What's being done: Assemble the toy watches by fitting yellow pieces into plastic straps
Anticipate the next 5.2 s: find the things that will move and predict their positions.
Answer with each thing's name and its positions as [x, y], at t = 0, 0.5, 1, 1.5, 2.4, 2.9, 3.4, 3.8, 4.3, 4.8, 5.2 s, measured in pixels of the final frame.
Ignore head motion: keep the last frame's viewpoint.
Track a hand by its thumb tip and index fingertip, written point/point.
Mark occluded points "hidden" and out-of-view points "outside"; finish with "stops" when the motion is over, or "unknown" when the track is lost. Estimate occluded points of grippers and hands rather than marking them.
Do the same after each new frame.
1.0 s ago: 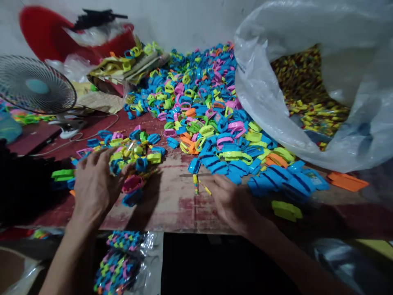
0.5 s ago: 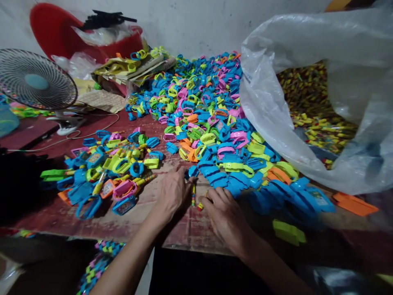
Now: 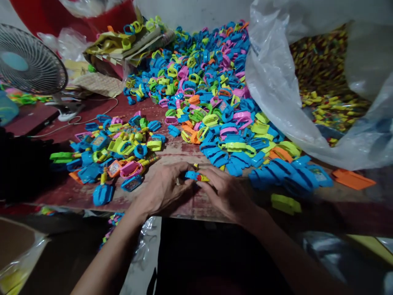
blue toy watch strap: [192, 175] [176, 180] [192, 197] [194, 201] [202, 213] [203, 220] [202, 220] [203, 213] [169, 182] [161, 137] [158, 139]
yellow tube piece: [203, 178] [207, 186] [207, 188] [211, 198] [218, 212] [218, 220] [217, 219] [218, 210] [184, 177] [156, 141] hidden
yellow tube piece: [196, 166] [196, 166] [196, 166] [196, 166] [196, 166] [196, 166] [196, 166] [196, 166] [196, 166] [195, 168] [204, 177]
left hand: [193, 179]/[196, 175] [182, 176]/[183, 179] [191, 191]/[203, 194] [209, 201]/[208, 206] [216, 224]/[211, 215] [217, 218]/[211, 223] [217, 219]/[211, 223] [217, 228]/[214, 211] [181, 182]/[178, 180] [158, 139]/[160, 130] [183, 138]/[185, 136]
right hand: [202, 181]/[194, 173] [208, 193]/[197, 179] [208, 190]/[199, 189] [215, 202]/[204, 202] [221, 215]/[211, 210] [223, 221]/[210, 216] [219, 221]/[212, 218] unknown

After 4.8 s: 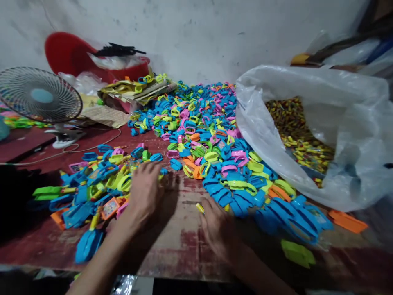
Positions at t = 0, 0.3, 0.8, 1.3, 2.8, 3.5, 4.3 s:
yellow tube piece: [200, 208] [215, 221] [216, 209] [210, 219] [226, 249] hidden hidden
yellow tube piece: [227, 208] [227, 208] [227, 208] [227, 208] [227, 208] [218, 211] [206, 215]
lime green toy watch strap: [187, 170] [189, 173] [194, 203] [196, 224] [208, 246] hidden hidden
orange toy watch strap: [198, 173] [198, 173] [198, 173] [198, 173] [198, 173] [198, 173] [189, 210]
left hand: [163, 175]/[165, 165] [186, 173]/[187, 171] [184, 203]/[183, 201] unknown
right hand: [203, 211]/[196, 204] [219, 225]/[211, 216] [209, 209]/[206, 205] [201, 223]/[198, 226] [234, 250]/[226, 256] [230, 215]/[222, 218] [214, 226]/[212, 226]

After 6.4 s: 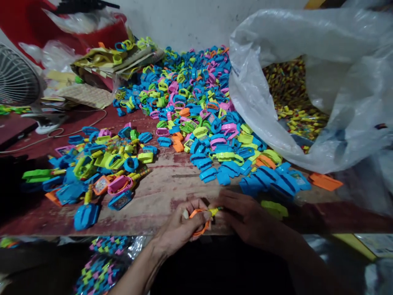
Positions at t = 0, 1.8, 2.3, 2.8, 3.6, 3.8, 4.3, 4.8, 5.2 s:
orange toy watch strap: [200, 221] [75, 143] stops
orange toy watch strap: [176, 140] [195, 169] [191, 178] [190, 190] [188, 215] [189, 215] [192, 217] [197, 216] [201, 220]
yellow tube piece: hidden hidden hidden [303, 104] [208, 200] [207, 203] [211, 208] [216, 207] [219, 214]
left hand: [213, 212]/[208, 221] [208, 167]/[202, 167] [200, 176]/[197, 177] unknown
right hand: [216, 212]/[208, 213] [287, 127]/[291, 125] unknown

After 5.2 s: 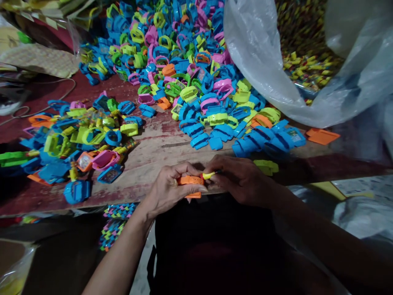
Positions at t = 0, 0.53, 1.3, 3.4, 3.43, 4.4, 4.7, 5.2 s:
orange toy watch strap: [191, 183] [194, 182] hidden hidden hidden hidden [121, 118] [121, 118]
orange toy watch strap: hidden hidden hidden [212, 111] [212, 112] [210, 117] [181, 123] [163, 135]
blue toy watch strap: hidden hidden hidden [201, 109] [201, 109] [202, 109] [173, 118] [154, 133]
handful of yellow tube pieces: hidden hidden hidden hidden hidden hidden [218, 76] [178, 110]
left hand: [206, 188]/[202, 181] [206, 187]/[207, 183] [123, 122]/[111, 107] [220, 107]/[213, 115] unknown
right hand: [214, 176]/[206, 176] [213, 180]/[208, 180] [204, 162]/[196, 164] [237, 116]/[231, 118] [249, 107]/[243, 112] unknown

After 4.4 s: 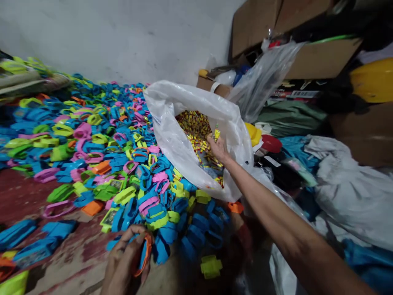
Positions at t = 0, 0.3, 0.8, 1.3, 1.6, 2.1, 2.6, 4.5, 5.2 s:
orange toy watch strap: [144, 254] [115, 274] outside outside outside outside outside outside outside
blue toy watch strap: [135, 241] [90, 285] outside outside outside outside outside outside outside
handful of yellow tube pieces: hidden [141, 219] [85, 279] [116, 289] [129, 293] outside [136, 289] hidden [124, 276]
left hand: [144, 231]/[145, 237] [101, 265]/[105, 268] outside [105, 290]/[104, 289] outside/[113, 294] outside outside [130, 281]/[127, 278] outside/[117, 287]

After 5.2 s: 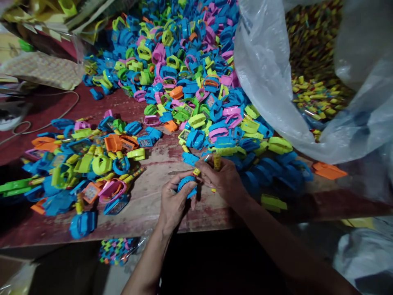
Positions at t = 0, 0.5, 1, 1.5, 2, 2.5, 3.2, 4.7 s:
blue toy watch strap: [187, 186] [192, 189] [118, 163] hidden hidden hidden hidden hidden
blue toy watch strap: [154, 133] [154, 133] [154, 133] [154, 133] [154, 133] [152, 133] [181, 179] [184, 173]
handful of yellow tube pieces: [212, 166] [221, 172] [217, 164] [186, 200] [200, 195] [198, 188] stops
left hand: [196, 181]/[196, 175] [201, 184]/[199, 181] [133, 156]/[123, 149] [158, 159]/[155, 149] [151, 144]/[149, 135] [152, 144]/[150, 144] [173, 178]/[176, 166] [192, 167]/[192, 165]
right hand: [194, 161]/[201, 170] [201, 170]/[203, 175] [201, 164]/[197, 165] [187, 190]/[172, 180] [198, 184]/[189, 181] [209, 172]/[204, 176] [201, 182]/[189, 167] [207, 171]/[198, 167]

